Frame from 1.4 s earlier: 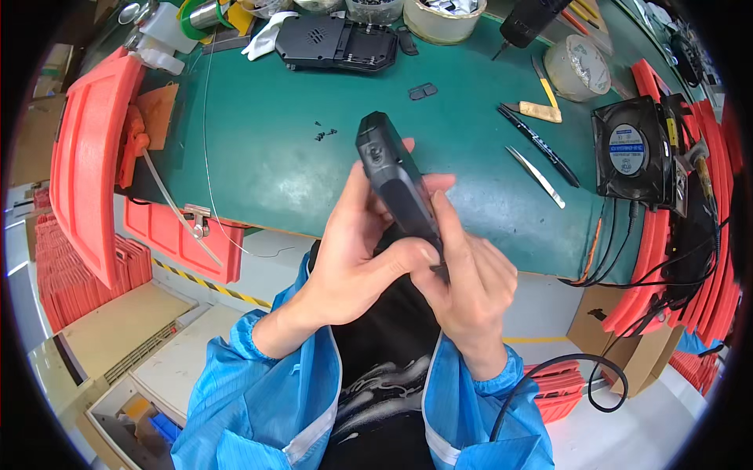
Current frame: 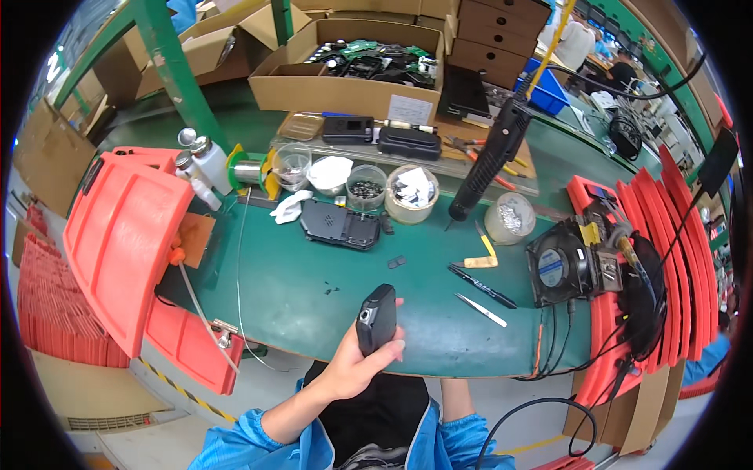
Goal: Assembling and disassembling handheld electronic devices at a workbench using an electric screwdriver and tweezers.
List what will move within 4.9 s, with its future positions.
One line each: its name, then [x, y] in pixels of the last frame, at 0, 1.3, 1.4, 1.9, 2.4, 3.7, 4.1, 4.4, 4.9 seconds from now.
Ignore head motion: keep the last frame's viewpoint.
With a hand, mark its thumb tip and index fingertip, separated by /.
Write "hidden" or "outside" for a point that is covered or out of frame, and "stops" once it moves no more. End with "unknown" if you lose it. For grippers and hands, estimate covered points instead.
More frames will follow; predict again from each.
black handheld device: [376, 320] [367, 322] [368, 323] [376, 322] [468, 352] [420, 329] [414, 327] [413, 327] [377, 351]
left hand: [400, 346]/[398, 300] [375, 354]/[383, 298] [381, 356]/[384, 299] [389, 339]/[386, 298] [382, 339]/[422, 330] [389, 330]/[418, 334] [380, 323]/[413, 327] [383, 325]/[410, 322] [417, 386]/[385, 335]
right hand: [463, 330]/[446, 313] [384, 372]/[391, 350] [385, 375]/[390, 355] [386, 368]/[394, 339] [480, 360]/[437, 354] [423, 347]/[412, 330] [412, 344]/[406, 322] [412, 346]/[407, 321] [380, 394]/[379, 363]

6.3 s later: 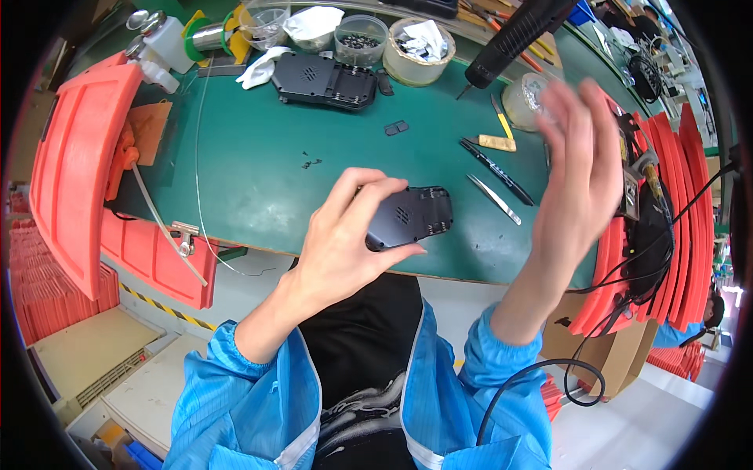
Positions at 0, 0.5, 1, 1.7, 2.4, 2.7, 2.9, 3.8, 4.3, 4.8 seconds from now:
black handheld device: [409, 217] [402, 218] [392, 224] [373, 212] [373, 212] [373, 212] [391, 212] [388, 214] [394, 216] [368, 206]
black electric screwdriver: [520, 35] [543, 66] [370, 25] [490, 179] [496, 178] [482, 171] [472, 162] [460, 138] [426, 93] [436, 106]
left hand: [411, 249]/[396, 183] [408, 250]/[408, 185] [406, 250]/[405, 188] [379, 209]/[373, 191] [379, 208]/[370, 196] [383, 225]/[371, 195] [394, 251]/[388, 204] [396, 249]/[390, 205] [399, 246]/[405, 190] [381, 232]/[369, 198]
right hand: [566, 119]/[574, 93] [549, 18]/[533, 10] outside [641, 238]/[573, 103] [634, 220]/[570, 95] [572, 207]/[517, 82] [541, 175]/[485, 69] [407, 101]/[415, 52] [451, 40]/[419, 1] [478, 46]/[436, 9]

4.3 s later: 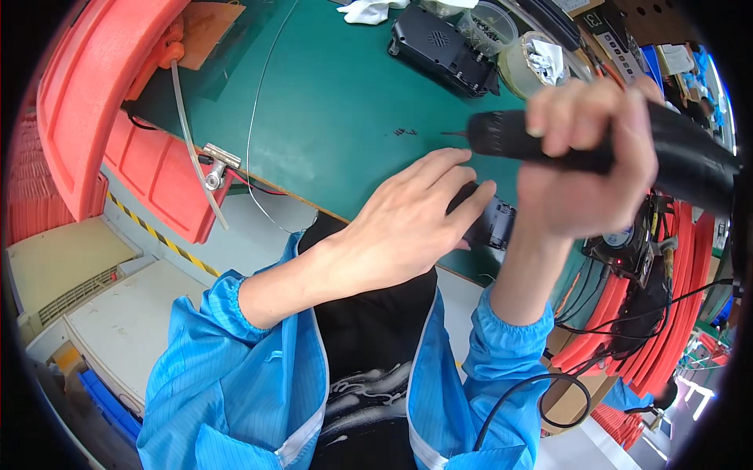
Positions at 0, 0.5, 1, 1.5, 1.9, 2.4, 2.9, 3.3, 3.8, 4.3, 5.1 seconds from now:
black handheld device: [484, 220] [478, 206] [478, 206] [478, 206] [478, 206] [478, 206] [476, 205] [473, 205] [470, 202] [470, 210] [465, 214]
black electric screwdriver: [600, 143] [601, 158] [598, 177] [594, 177] [595, 188] [604, 208] [586, 269] [580, 270] [578, 262] [601, 273] [620, 230]
left hand: [455, 243]/[487, 194] [450, 226]/[458, 191] [415, 151]/[416, 138] [416, 154]/[421, 144] [420, 157]/[425, 149] [395, 147]/[409, 133] [447, 237]/[477, 182] [444, 228]/[475, 182] [444, 226]/[478, 181] [447, 232]/[481, 183] [450, 222]/[458, 188]
right hand: [644, 123]/[634, 74] [654, 138]/[644, 91] [667, 183]/[668, 124] [669, 182]/[662, 119] [673, 195]/[667, 132] [676, 231]/[677, 169] [598, 313]/[631, 230] [575, 272]/[607, 207] [551, 224]/[587, 191] [652, 312]/[672, 237] [698, 282]/[703, 220]

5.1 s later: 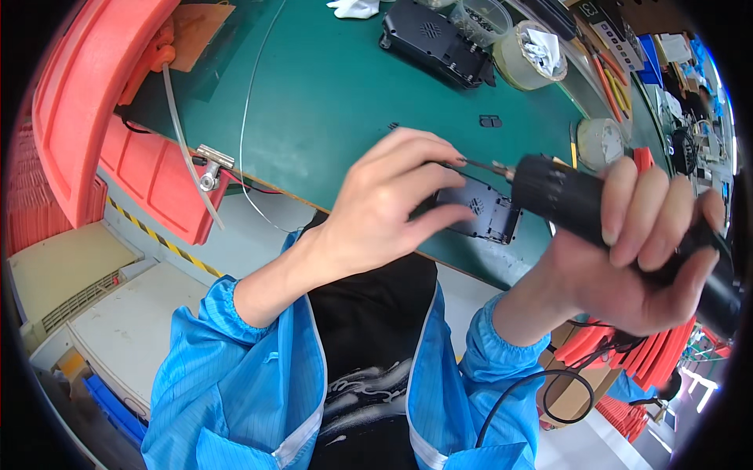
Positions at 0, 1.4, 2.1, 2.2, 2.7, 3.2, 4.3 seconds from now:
black electric screwdriver: [629, 226] [605, 243] [604, 245] [603, 245] [619, 244] [622, 210] [586, 117]
left hand: [452, 218]/[460, 183] [431, 196]/[443, 184] unknown
right hand: [709, 279]/[714, 215] [667, 316]/[687, 229] [665, 317]/[688, 233] [662, 316]/[686, 231] [662, 282]/[679, 213] [638, 189]/[643, 139] [625, 105]/[607, 56]

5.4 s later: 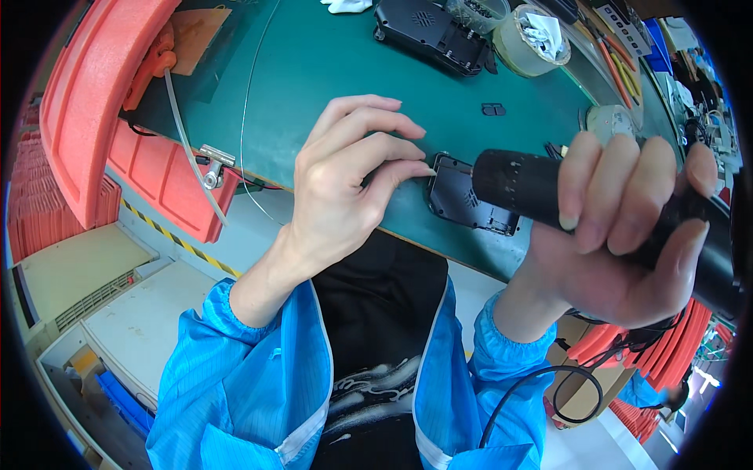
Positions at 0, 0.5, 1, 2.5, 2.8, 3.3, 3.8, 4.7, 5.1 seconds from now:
black handheld device: [467, 197] [467, 197] [482, 200] [486, 203] [484, 204] [464, 206] [460, 203] [471, 204] [471, 204]
black electric screwdriver: [612, 211] [616, 232] [620, 278] [608, 279] [634, 264] [553, 59] [558, 70] [614, 244] [612, 239]
left hand: [412, 169]/[414, 155] [428, 183]/[425, 175] [454, 229]/[483, 167] [456, 233]/[490, 172] [457, 233]/[490, 170] [456, 232]/[479, 183] [451, 231]/[474, 181] [445, 196]/[448, 182] [444, 196]/[448, 182]
right hand: [694, 272]/[707, 179] [679, 307]/[699, 209] [647, 306]/[670, 238] [603, 264]/[629, 208] [691, 275]/[694, 215] outside outside [694, 303]/[704, 237] [688, 287]/[696, 222]

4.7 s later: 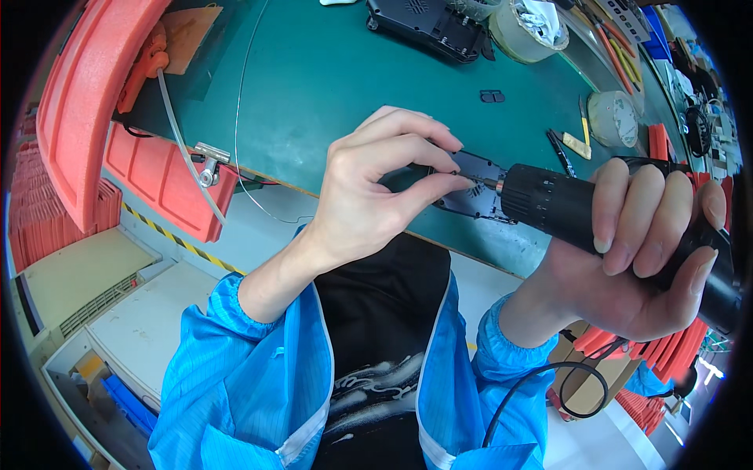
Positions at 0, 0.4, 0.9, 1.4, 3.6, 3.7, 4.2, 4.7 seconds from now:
black electric screwdriver: [624, 229] [622, 224] [655, 221] [645, 213] [626, 214] [626, 214] [618, 221] [616, 223]
left hand: [446, 185]/[449, 170] [445, 185]/[449, 170] [459, 220]/[483, 155] [454, 223]/[478, 157] [445, 176]/[451, 166] stops
right hand: [707, 291]/[716, 221] [700, 274]/[707, 205] [692, 226]/[705, 175] [662, 192]/[671, 153] [698, 273]/[708, 189] [695, 276]/[708, 190] [689, 289]/[705, 195] [677, 290]/[702, 197]

